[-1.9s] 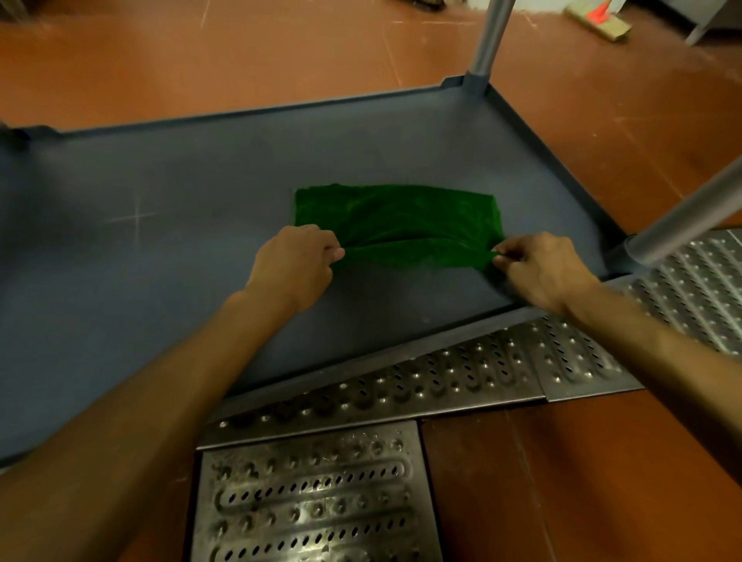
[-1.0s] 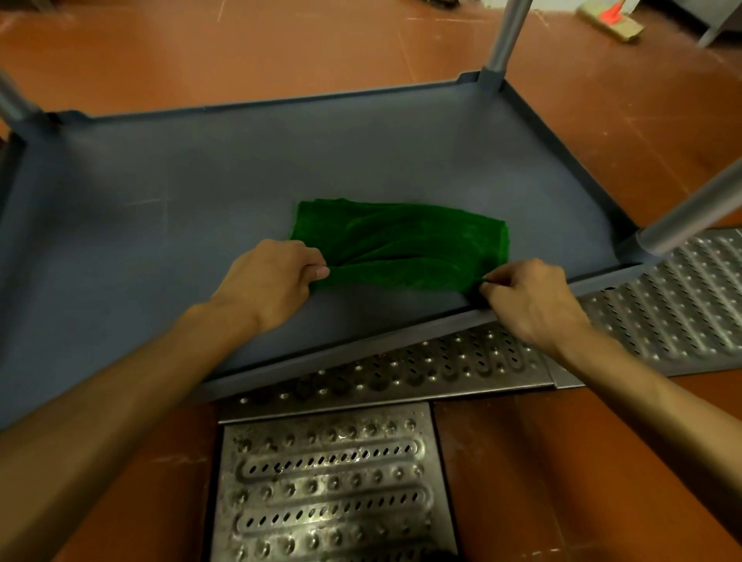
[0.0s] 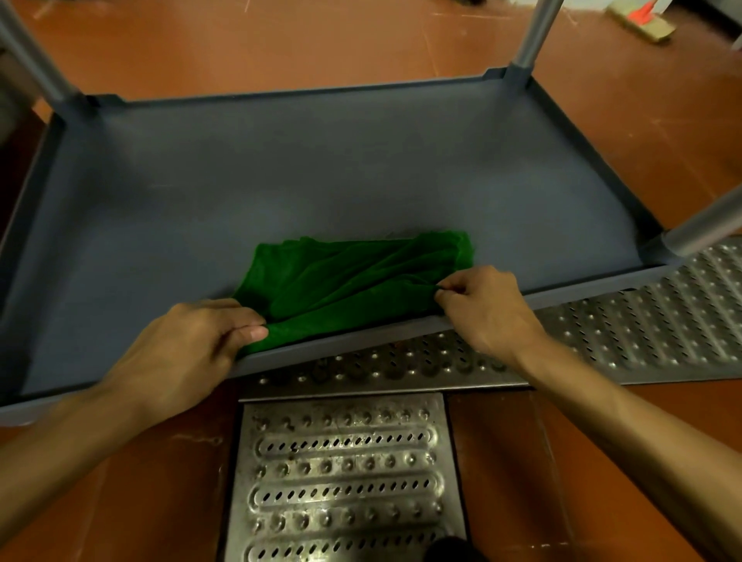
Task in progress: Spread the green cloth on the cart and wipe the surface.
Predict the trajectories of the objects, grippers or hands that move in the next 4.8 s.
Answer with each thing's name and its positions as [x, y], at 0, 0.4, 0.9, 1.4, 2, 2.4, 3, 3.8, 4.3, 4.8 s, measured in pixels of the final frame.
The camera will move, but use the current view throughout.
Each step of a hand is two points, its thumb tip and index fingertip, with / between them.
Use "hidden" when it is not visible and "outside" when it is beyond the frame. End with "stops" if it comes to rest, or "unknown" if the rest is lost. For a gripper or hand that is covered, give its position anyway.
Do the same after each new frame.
green cloth: [357, 285] [314, 292] [259, 306] [219, 311] [160, 314] [119, 306] [139, 291] [299, 268] [391, 258] [408, 246]
left hand: [261, 327]/[271, 333] [211, 339]/[220, 342] [140, 355]/[153, 354] [87, 364]/[98, 367] [65, 408]/[64, 344] [69, 400]/[43, 317] [133, 308]/[68, 283] [327, 266]/[269, 239] [419, 274]/[372, 221] [350, 270]/[345, 233]
right hand: [446, 290]/[443, 302] [404, 296]/[406, 310] [342, 306]/[353, 336] [284, 319]/[305, 345] [215, 334]/[232, 351] [167, 343]/[182, 353] [146, 348]/[149, 343] [359, 298]/[348, 288] [471, 275]/[458, 265] [507, 238]/[490, 232]

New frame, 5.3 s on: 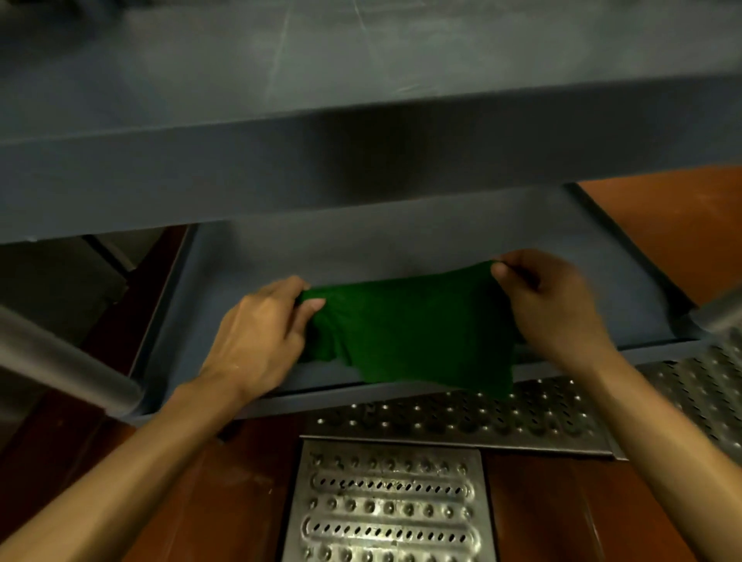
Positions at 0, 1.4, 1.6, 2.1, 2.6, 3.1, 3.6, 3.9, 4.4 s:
green cloth: [412, 328] [338, 319] [330, 309] [307, 277] [301, 249] [272, 243] [237, 258] [222, 279] [214, 301]
left hand: [318, 298]/[305, 308] [234, 368]/[215, 324] [240, 371]/[222, 326] [242, 371]/[213, 321] [244, 368]/[215, 320] [238, 362]/[221, 325] [230, 345]/[188, 312] [227, 342]/[176, 311] [226, 343]/[173, 311]
right hand: [495, 264]/[488, 273] [287, 331]/[321, 290] [279, 318]/[311, 278] [261, 273]/[293, 247] [262, 241]/[297, 227] [230, 244]/[261, 221] [194, 279]/[204, 250] [195, 313]/[180, 283] [183, 341]/[169, 313]

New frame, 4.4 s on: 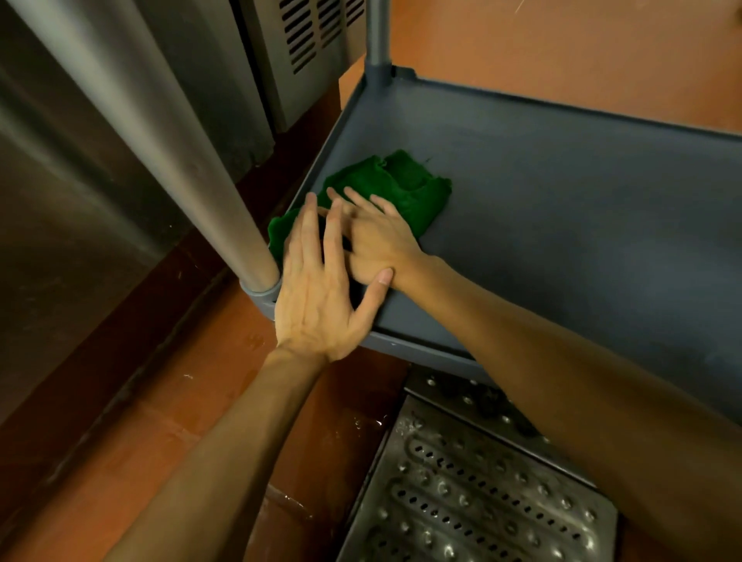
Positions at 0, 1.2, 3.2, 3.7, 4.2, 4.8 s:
green cloth: [369, 203] [494, 283] outside outside outside [738, 292]
left hand: [386, 264]/[335, 200] [377, 266]/[350, 211] unknown
right hand: [324, 239]/[314, 199] [505, 323]/[494, 281] outside outside outside [736, 268]/outside

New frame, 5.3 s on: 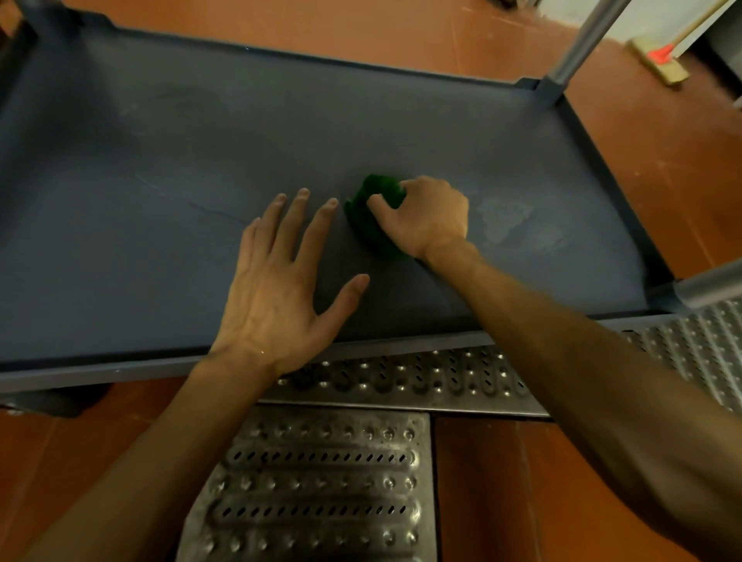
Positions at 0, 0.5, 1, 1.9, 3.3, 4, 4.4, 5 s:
green cloth: [383, 213] [346, 217] [379, 224] [580, 255] [487, 233] [355, 220] [304, 255] [286, 246]
left hand: [359, 272]/[326, 202] [348, 260]/[303, 197] [344, 260]/[296, 203] [342, 259]/[300, 207] [338, 266]/[311, 209] [335, 258]/[306, 204] [307, 256]/[277, 202] [274, 282]/[250, 212]
right hand: [371, 194]/[406, 219] [327, 204]/[356, 210] [400, 257]/[408, 220] [608, 212]/[621, 213] [496, 199]/[506, 174] [369, 191]/[351, 164] [289, 204]/[266, 224] [291, 246]/[298, 193]

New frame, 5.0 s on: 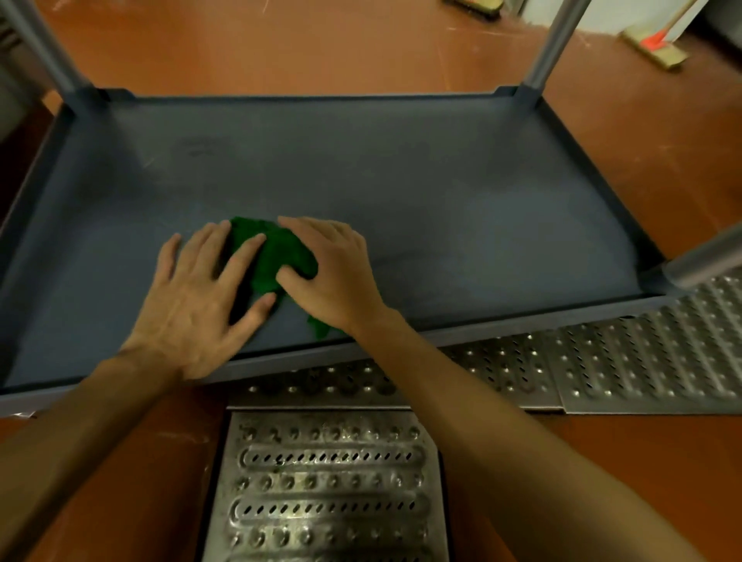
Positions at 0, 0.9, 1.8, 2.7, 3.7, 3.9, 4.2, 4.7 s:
green cloth: [278, 264] [281, 239] [230, 133] [196, 209] [401, 283] [462, 270] [502, 245] [490, 220]
left hand: [268, 295]/[246, 238] [169, 283]/[121, 245] [174, 277]/[112, 236] [151, 266]/[97, 231] [135, 272]/[90, 243] [135, 271]/[90, 245] [139, 271]/[96, 247] [153, 275]/[106, 246]
right hand: [282, 264]/[286, 217] [221, 233]/[262, 193] [187, 127]/[216, 101] [158, 226]/[167, 185] [403, 303]/[393, 263] [463, 291]/[463, 251] [502, 235]/[532, 211] [479, 214]/[513, 197]

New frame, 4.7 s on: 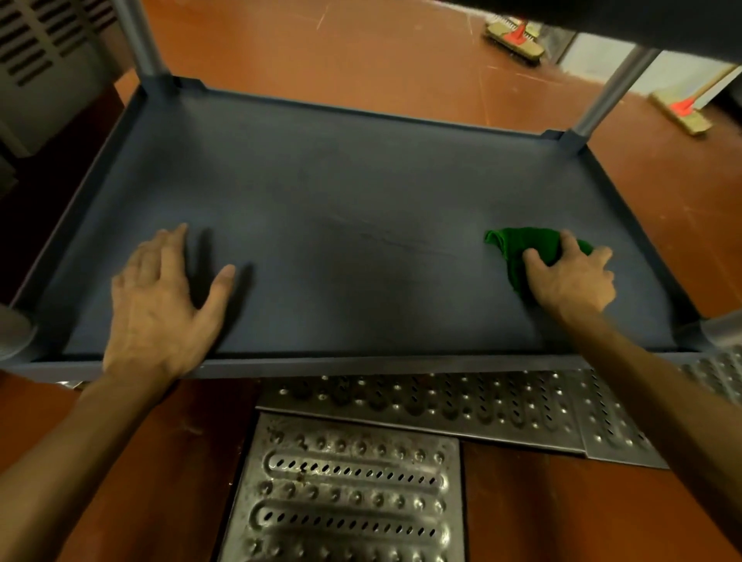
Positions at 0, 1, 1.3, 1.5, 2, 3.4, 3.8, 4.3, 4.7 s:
green cloth: [540, 257] [348, 208] [292, 225] [278, 264] [308, 262] [309, 192] [319, 254] [322, 291] [332, 204]
left hand: [227, 266]/[179, 231] [232, 265]/[179, 223] [225, 262]/[171, 223] [227, 263]/[175, 224] [238, 277]/[189, 231] [223, 251]/[180, 217] [216, 256]/[175, 224] [228, 271]/[187, 230] [239, 277]/[196, 230]
right hand: [531, 250]/[565, 238] [315, 205]/[349, 176] [258, 235]/[283, 193] [269, 285]/[271, 236] [313, 267]/[310, 227] [309, 202]/[320, 163] [323, 266]/[328, 224] [331, 302]/[327, 259] [336, 204]/[352, 166]

